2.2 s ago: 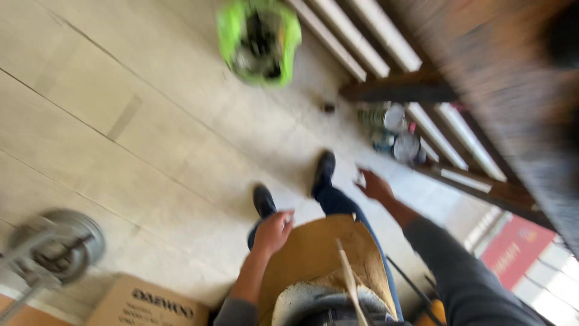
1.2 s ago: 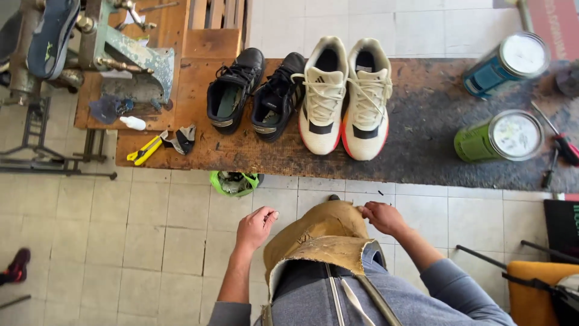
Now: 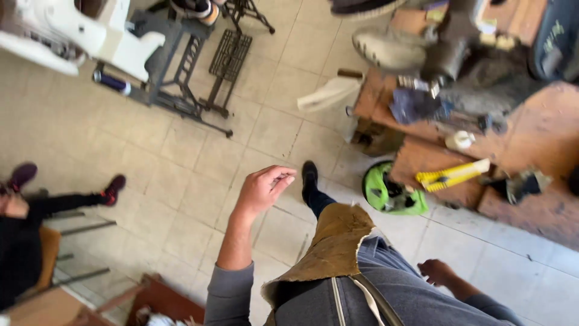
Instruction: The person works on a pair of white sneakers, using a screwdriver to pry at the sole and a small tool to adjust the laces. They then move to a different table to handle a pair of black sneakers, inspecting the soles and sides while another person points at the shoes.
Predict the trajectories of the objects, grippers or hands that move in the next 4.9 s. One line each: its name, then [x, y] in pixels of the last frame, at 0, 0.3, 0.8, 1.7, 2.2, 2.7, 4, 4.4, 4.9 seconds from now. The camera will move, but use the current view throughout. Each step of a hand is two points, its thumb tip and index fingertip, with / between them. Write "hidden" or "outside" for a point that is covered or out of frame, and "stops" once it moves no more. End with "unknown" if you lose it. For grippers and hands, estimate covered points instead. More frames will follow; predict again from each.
scissors with red and black handles: hidden hidden hidden outside outside [325, 168] outside outside outside
left hand: [291, 178]/[293, 173] [256, 33]/[260, 34] outside outside [299, 3]/[296, 6] [314, 158]/[319, 159] outside outside outside
right hand: [420, 269]/[418, 272] [382, 236]/[379, 233] [315, 185]/[317, 186] [254, 111]/[249, 115] [258, 161]/[257, 165] [294, 193]/[297, 191] outside outside outside

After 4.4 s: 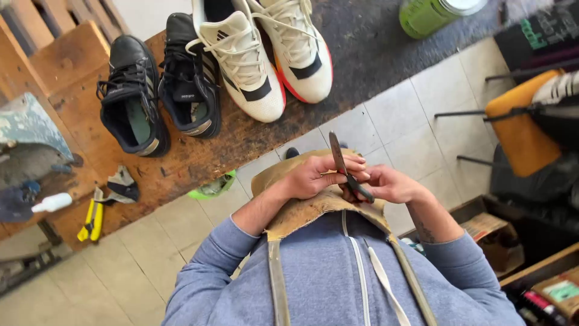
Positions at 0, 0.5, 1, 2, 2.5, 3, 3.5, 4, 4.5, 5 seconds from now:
scissors with red and black handles: [345, 174] [377, 79] [336, 67] [317, 68] [340, 64] [386, 43] [379, 36] stops
left hand: [350, 176]/[363, 165] [244, 115]/[243, 108] [264, 81]/[257, 76] [258, 77]/[257, 81] [216, 103]/[222, 108] [245, 132]/[234, 119] [262, 119]/[237, 98] [265, 116]/[238, 92] [261, 112]/[237, 87] [264, 117]/[242, 92]
right hand: [357, 192]/[352, 190] [406, 85]/[403, 68] [372, 66]/[374, 52] [351, 62]/[353, 53] [373, 67]/[372, 53] [402, 68]/[413, 61] [314, 106]/[296, 93] [272, 126]/[263, 88] [273, 128]/[265, 89] [276, 129]/[265, 90]

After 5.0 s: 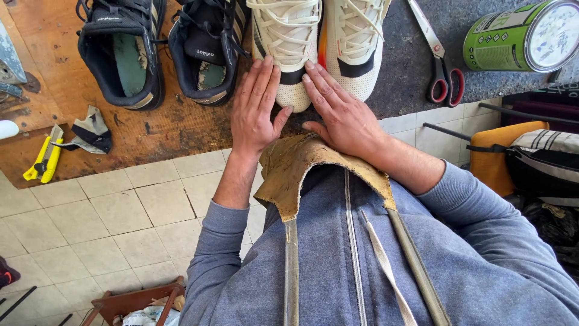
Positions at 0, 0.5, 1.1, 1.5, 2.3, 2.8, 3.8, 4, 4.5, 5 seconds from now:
left hand: [292, 106]/[275, 68] [304, 109]/[279, 68] [372, 113]/[367, 70] [373, 111]/[363, 67] [377, 116]/[358, 69] [376, 117]/[358, 70] [373, 115]/[358, 70] [373, 113]/[359, 70] [368, 109]/[358, 70] [366, 105]/[356, 69]
right hand: [301, 124]/[304, 76] [296, 123]/[301, 73] [357, 105]/[369, 69] [371, 95]/[372, 62] [374, 96]/[370, 68] [372, 97]/[369, 67] [366, 99]/[369, 65] [371, 96]/[370, 65] stops

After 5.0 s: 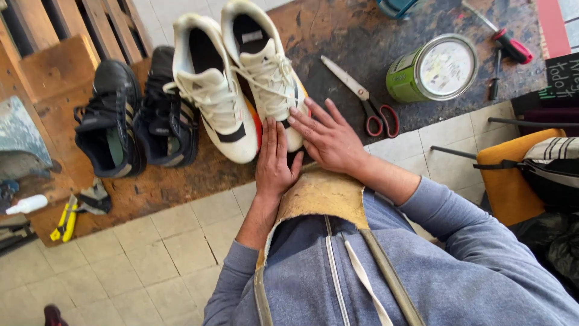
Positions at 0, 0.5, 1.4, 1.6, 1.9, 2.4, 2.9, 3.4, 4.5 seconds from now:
left hand: [302, 149]/[281, 123] [300, 148]/[276, 122] [304, 150]/[277, 123] [305, 149]/[283, 121] [304, 148]/[279, 121] [300, 150]/[273, 124] [302, 149]/[277, 122] [293, 159]/[270, 133] [245, 184]/[233, 163]
right hand: [302, 141]/[288, 117] [300, 146]/[288, 120] [300, 145]/[284, 120] [300, 143]/[283, 122] [301, 142]/[286, 118] [305, 140]/[294, 112] [303, 139]/[285, 117] [310, 139]/[300, 113] [290, 176]/[275, 159]

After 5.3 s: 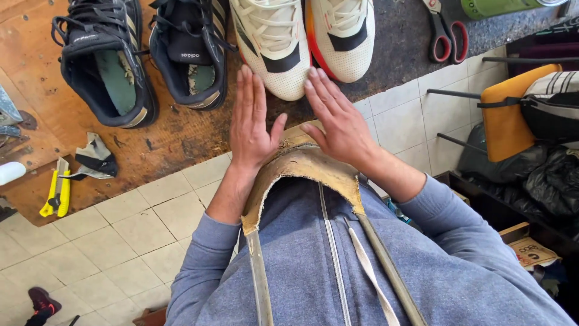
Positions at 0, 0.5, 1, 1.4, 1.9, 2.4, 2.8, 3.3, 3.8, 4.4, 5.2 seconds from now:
left hand: [287, 114]/[260, 80] [293, 106]/[272, 64] [302, 114]/[275, 69] [357, 103]/[342, 55] [360, 89]/[346, 44] [356, 87]/[345, 43] [356, 85]/[348, 42] [350, 89]/[345, 44] [356, 90]/[353, 53] [355, 91]/[355, 52] [357, 90]/[361, 48]
right hand: [299, 126]/[306, 82] [283, 104]/[292, 62] [309, 113]/[312, 79] [360, 69]/[374, 27] [357, 69]/[369, 22] [361, 74]/[375, 19] [364, 80]/[377, 28] [357, 85]/[374, 32] [347, 84]/[361, 38] [347, 85]/[365, 38] [354, 93]/[362, 41]

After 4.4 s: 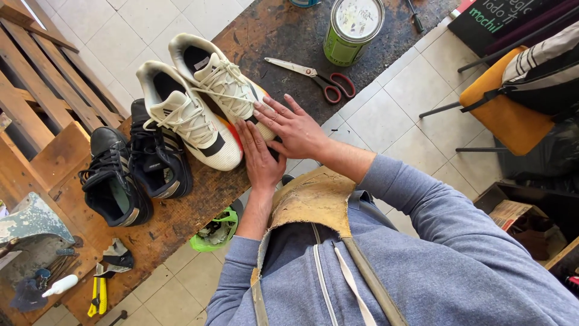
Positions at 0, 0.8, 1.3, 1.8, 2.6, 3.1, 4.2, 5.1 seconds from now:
left hand: [277, 145]/[251, 122] [277, 144]/[252, 118] [283, 148]/[247, 124] [286, 139]/[249, 118] [281, 140]/[246, 123] [281, 138]/[246, 122] [267, 165]/[238, 148] [239, 164]/[202, 152]
right hand: [267, 143]/[254, 111] [279, 146]/[253, 113] [279, 146]/[261, 113] [277, 132]/[252, 109] [267, 132]/[251, 107] [267, 136]/[253, 110] [266, 156]/[248, 134] [227, 181]/[212, 146]

